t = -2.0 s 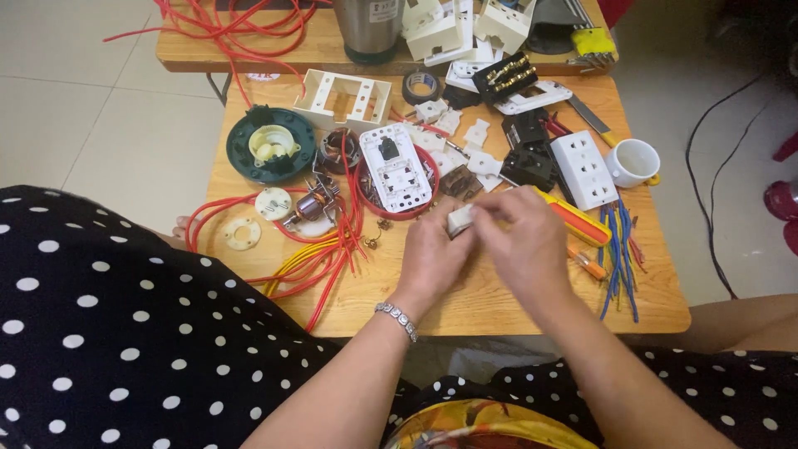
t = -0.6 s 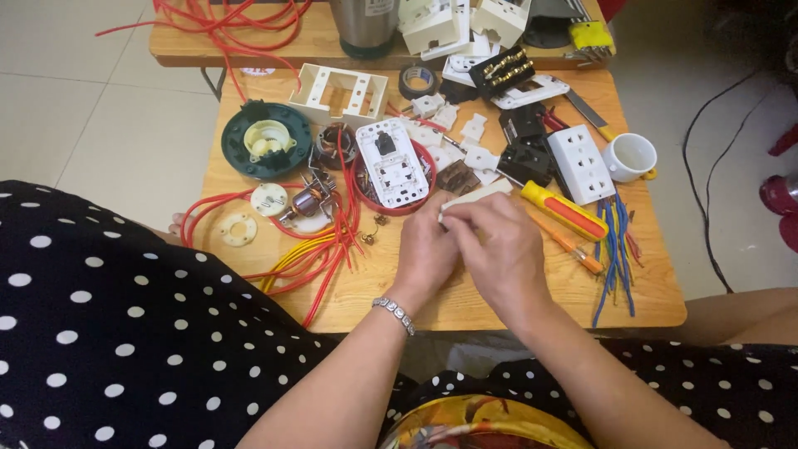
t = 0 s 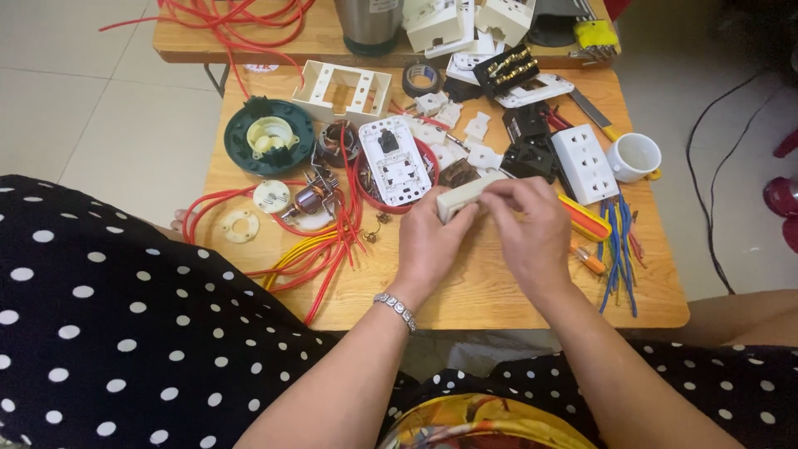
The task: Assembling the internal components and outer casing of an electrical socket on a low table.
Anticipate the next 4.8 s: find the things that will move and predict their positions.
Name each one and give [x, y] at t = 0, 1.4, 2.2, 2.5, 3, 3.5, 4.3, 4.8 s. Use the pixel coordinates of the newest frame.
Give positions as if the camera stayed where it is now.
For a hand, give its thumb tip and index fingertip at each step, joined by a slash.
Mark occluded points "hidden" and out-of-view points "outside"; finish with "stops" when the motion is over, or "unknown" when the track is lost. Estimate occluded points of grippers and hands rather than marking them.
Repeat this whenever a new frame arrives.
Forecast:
off-white socket casing: [471, 196] [467, 199] [467, 211] [475, 204] [477, 207] stops
left hand: [477, 212]/[466, 205] [480, 213]/[464, 212] [454, 182]/[461, 211] [453, 183]/[459, 212] [458, 182]/[466, 211] [450, 187]/[458, 212] [444, 189]/[454, 217] [446, 181]/[453, 191]
right hand: [479, 200]/[482, 197] [469, 203]/[469, 200] [469, 199]/[474, 194] [472, 214]/[476, 211] [491, 200]/[492, 193] [516, 198]/[519, 194] [517, 197]/[501, 186] [517, 199]/[519, 186]

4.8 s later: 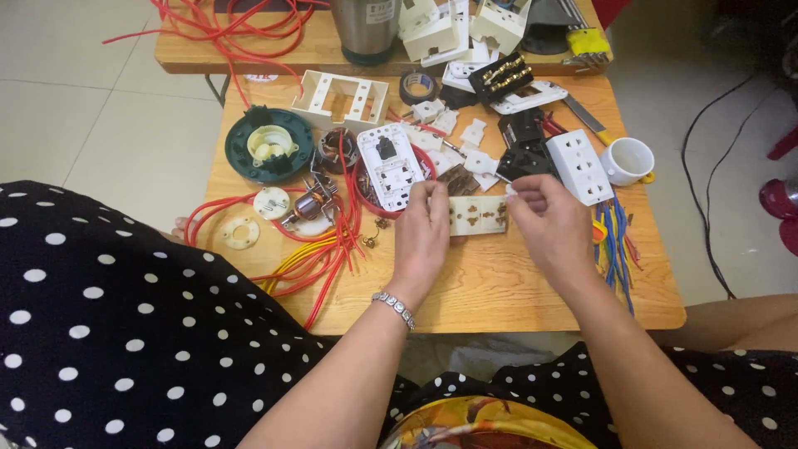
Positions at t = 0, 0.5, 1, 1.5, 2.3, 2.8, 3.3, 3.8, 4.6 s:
off-white socket casing: [474, 215] [470, 213] [476, 213] [476, 212] [476, 212] [479, 214] [488, 190] [483, 199] [486, 201]
left hand: [440, 186]/[448, 196] [489, 228]/[458, 198] [486, 229]/[455, 197] [486, 227]/[455, 188] [484, 233]/[468, 204] [489, 235]/[468, 197] [497, 216]/[480, 192] [499, 221]/[487, 200] [514, 219]/[497, 181]
right hand: [512, 203]/[513, 191] [485, 206]/[493, 202] [502, 202]/[510, 201] [524, 196]/[527, 195] [499, 201]/[504, 198] [496, 194]/[507, 196] [531, 164]/[529, 160] [503, 178]/[505, 178] [505, 184]/[507, 177]

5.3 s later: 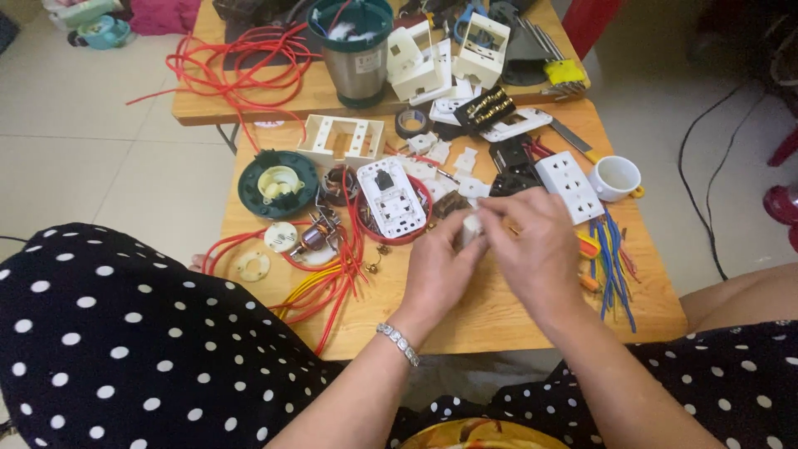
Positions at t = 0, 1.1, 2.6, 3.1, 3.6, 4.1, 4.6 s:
left hand: [488, 241]/[487, 218] [477, 244]/[484, 229] [474, 254]/[468, 238] [474, 256]/[469, 238] [472, 254]/[467, 236] stops
right hand: [482, 216]/[483, 207] [463, 232]/[465, 227] [492, 226]/[491, 227] [498, 225]/[499, 227] [489, 223]/[487, 221] [480, 225]/[479, 222] [475, 224]/[472, 220]

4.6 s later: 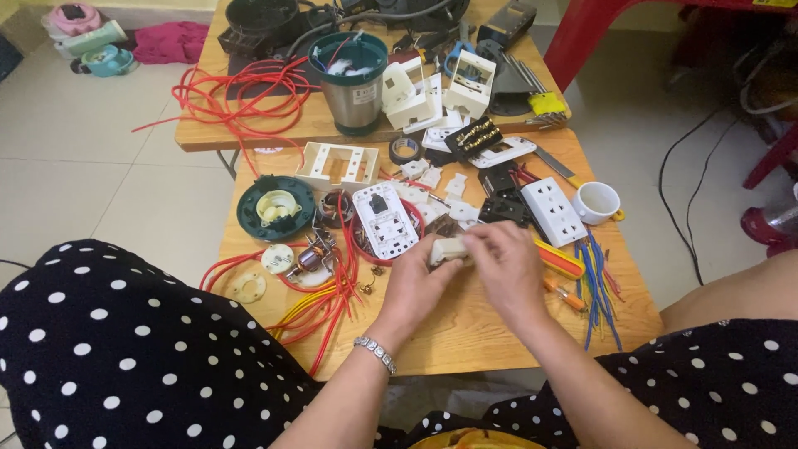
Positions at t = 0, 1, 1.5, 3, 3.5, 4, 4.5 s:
right hand: [467, 241]/[464, 237] [463, 241]/[470, 239] [484, 244]/[484, 233] [488, 237]/[485, 234] [458, 245]/[455, 241] [467, 245]/[465, 243] [490, 249]/[487, 245]

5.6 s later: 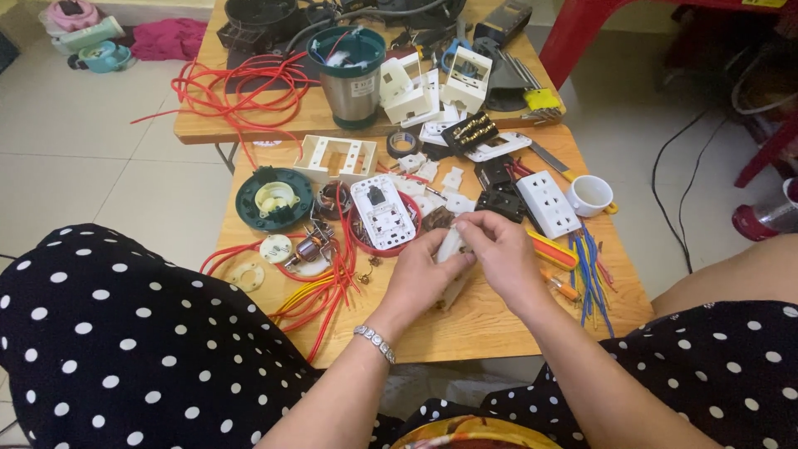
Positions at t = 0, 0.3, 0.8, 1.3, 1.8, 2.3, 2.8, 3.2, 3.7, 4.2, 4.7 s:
off-white socket casing: [454, 258] [452, 253] [460, 228] [464, 233] [454, 227] [467, 245] stops
left hand: [469, 260]/[464, 240] [467, 245]/[455, 228] [458, 239]/[449, 221] [457, 234]/[442, 213] [451, 232]/[448, 213] [442, 278]/[449, 231] [444, 277]/[444, 230] [460, 270]/[453, 229] [452, 273]/[455, 224] stops
right hand: [461, 227]/[454, 221] [478, 219]/[470, 212] [490, 209]/[486, 200] [501, 221]/[499, 215] [526, 209]/[523, 203] [514, 220]/[515, 214] [486, 243]/[487, 235] [482, 242]/[485, 237] [472, 253]/[473, 248] [463, 263]/[461, 262] [476, 257]/[472, 256]

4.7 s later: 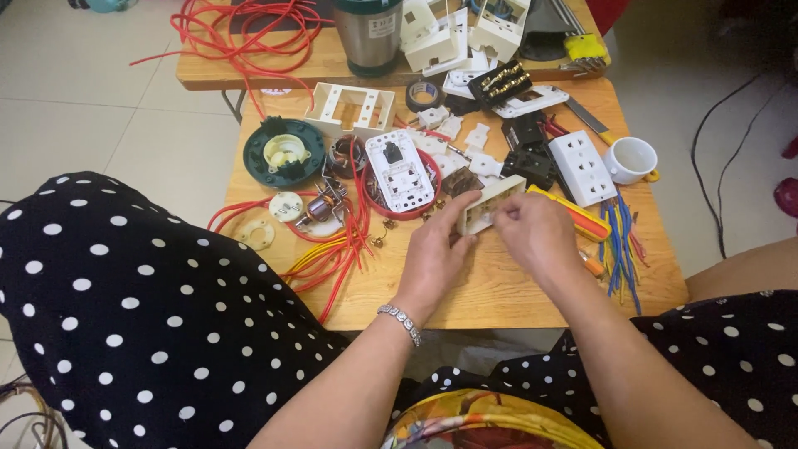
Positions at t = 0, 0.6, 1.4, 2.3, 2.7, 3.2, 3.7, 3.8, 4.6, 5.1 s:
left hand: [471, 244]/[480, 193] [474, 244]/[478, 192] [475, 244]/[479, 192] [476, 244]/[479, 193] [480, 242]/[479, 191] [480, 240]/[475, 190] [482, 243]/[477, 191] [483, 243]/[476, 192] [492, 244]/[484, 190] [458, 198]/[477, 182]
right hand: [496, 223]/[492, 222] [480, 229]/[478, 228] [485, 228]/[486, 225] [473, 231]/[472, 235] [475, 229]/[472, 231] [470, 220]/[465, 224] [476, 223]/[473, 232] [477, 225]/[473, 233] [475, 216]/[474, 224] [465, 218]/[466, 212]

